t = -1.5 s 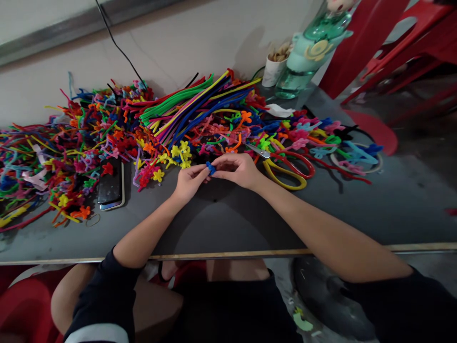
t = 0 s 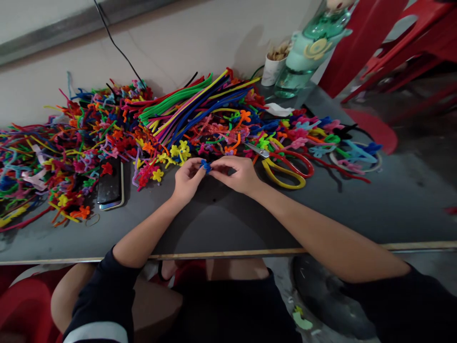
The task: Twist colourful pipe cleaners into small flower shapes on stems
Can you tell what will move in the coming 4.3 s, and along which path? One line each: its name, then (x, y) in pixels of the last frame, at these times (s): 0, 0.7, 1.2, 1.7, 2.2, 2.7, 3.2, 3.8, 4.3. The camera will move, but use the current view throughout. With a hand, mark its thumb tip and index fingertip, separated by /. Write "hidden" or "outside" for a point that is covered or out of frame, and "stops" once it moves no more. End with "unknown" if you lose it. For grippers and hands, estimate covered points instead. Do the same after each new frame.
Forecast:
left hand: (207, 167)/(204, 162) (205, 163)/(205, 159) (208, 169)/(205, 161) (200, 166)/(201, 154) (205, 171)/(196, 168) (202, 167)/(205, 162) (207, 170)/(210, 167) (206, 171)/(207, 167) (204, 170)/(197, 168)
right hand: (210, 172)/(207, 169) (224, 172)/(213, 162) unknown

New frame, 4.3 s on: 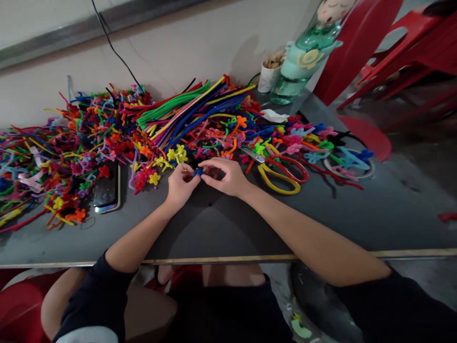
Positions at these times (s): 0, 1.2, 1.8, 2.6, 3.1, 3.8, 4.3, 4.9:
left hand: (200, 175)/(193, 172) (199, 172)/(204, 163) (199, 172)/(203, 167) (202, 173)/(201, 169) (204, 173)/(204, 171) stops
right hand: (203, 177)/(197, 169) (206, 167)/(198, 164) (205, 171)/(198, 169) (208, 171)/(201, 165) (208, 170)/(205, 168) (206, 170)/(205, 168) stops

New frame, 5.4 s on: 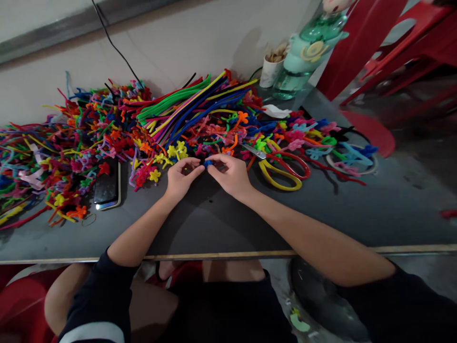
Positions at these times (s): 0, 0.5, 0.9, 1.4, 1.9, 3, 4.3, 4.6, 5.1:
left hand: (203, 167)/(199, 162) (200, 169)/(201, 168) (201, 168)/(201, 172) (202, 167)/(202, 164) (201, 168)/(202, 170) stops

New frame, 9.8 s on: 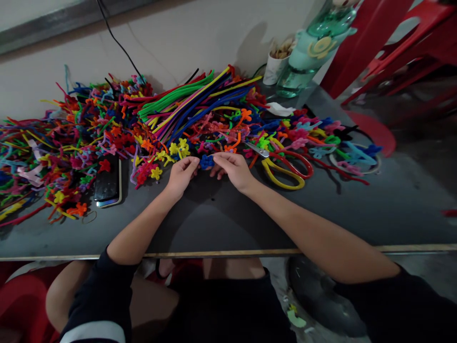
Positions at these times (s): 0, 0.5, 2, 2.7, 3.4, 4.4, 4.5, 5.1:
right hand: (210, 158)/(205, 161) (208, 162)/(206, 159) (203, 166)/(205, 167) (204, 168)/(204, 167) (208, 163)/(206, 164) (201, 172)/(204, 171) (201, 172)/(203, 172) (204, 167)/(204, 166)

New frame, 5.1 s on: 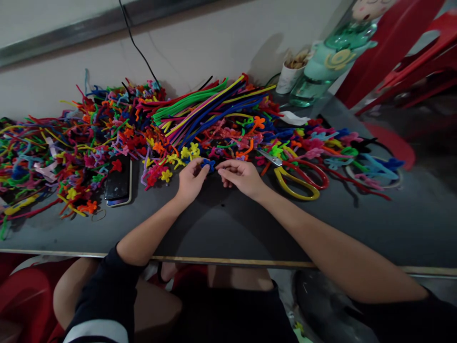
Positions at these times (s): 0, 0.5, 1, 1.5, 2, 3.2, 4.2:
small blue pipe cleaner flower: (209, 165) (215, 170) (215, 170) (215, 171) (214, 171) (215, 169) (219, 172)
left hand: (208, 165)/(208, 162) (213, 170)/(215, 167) (213, 171)/(214, 168) (213, 172)/(215, 170) (211, 172)/(214, 169) (211, 169)/(214, 167) (205, 164)/(205, 156)

